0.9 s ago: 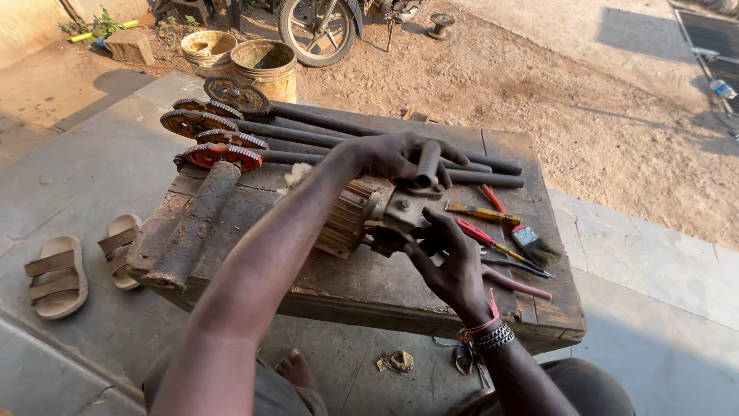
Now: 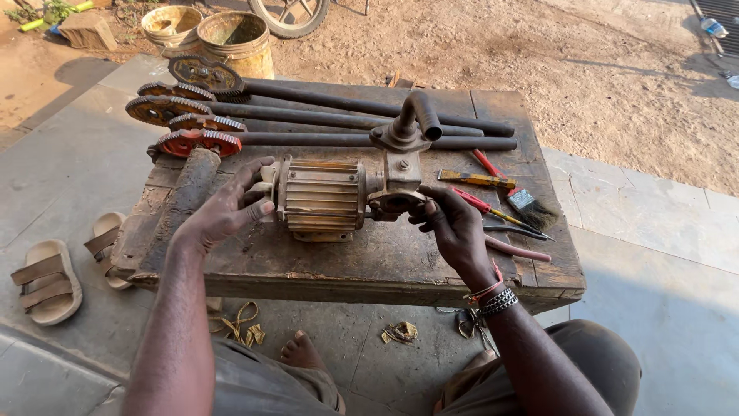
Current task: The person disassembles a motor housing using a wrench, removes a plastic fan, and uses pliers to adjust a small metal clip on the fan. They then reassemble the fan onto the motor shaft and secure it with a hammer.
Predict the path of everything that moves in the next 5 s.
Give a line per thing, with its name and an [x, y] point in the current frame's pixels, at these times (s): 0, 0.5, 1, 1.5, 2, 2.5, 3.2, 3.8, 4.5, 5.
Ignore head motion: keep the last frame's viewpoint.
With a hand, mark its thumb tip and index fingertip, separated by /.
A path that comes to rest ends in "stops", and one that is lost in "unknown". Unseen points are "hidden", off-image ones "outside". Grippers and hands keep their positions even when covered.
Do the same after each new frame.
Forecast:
small round metal bushing: hidden hidden hidden hidden [423, 193] [436, 214] [459, 250] [420, 273] [415, 273] [417, 285]
left hand: [278, 197]/[272, 155] [246, 146]/[243, 152] [230, 145]/[229, 155] [239, 156]/[244, 160] [296, 158]/[287, 144] [292, 163]/[283, 143] [278, 157]/[262, 138] [414, 283]/[419, 250] [409, 282]/[411, 252] [411, 292]/[410, 269]
right hand: [428, 204]/[421, 191] [428, 214]/[425, 189] [427, 217]/[425, 189] [425, 220]/[424, 190] [432, 244]/[416, 214] [419, 206]/[415, 190] [476, 256]/[460, 235] [425, 285]/[428, 258] [429, 292]/[428, 260] [429, 271]/[424, 268]

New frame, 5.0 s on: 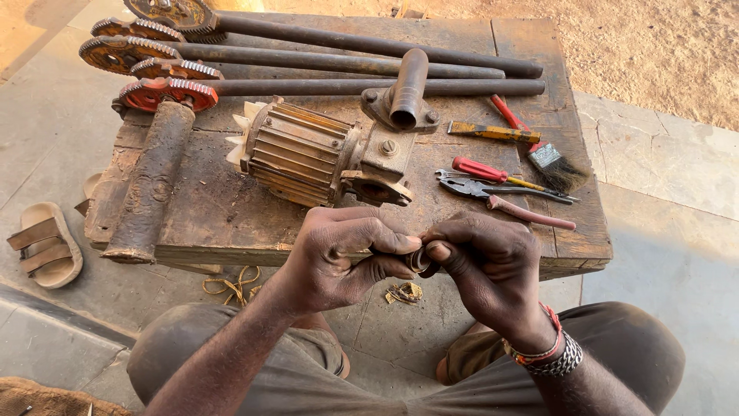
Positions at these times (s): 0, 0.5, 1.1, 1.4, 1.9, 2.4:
small round metal bushing: [419, 259] [421, 276] [423, 281] [416, 252] [423, 222] [429, 200]
left hand: [411, 274]/[410, 248] [412, 301]/[404, 268] [416, 307]/[399, 280] [415, 273]/[404, 257] [276, 122]/[269, 101] [278, 121]/[278, 105]
right hand: [432, 248]/[427, 243] [436, 258]/[425, 250] [434, 258]/[421, 249] [421, 267]/[415, 239] [428, 214]/[426, 198] [507, 167]/[503, 150]

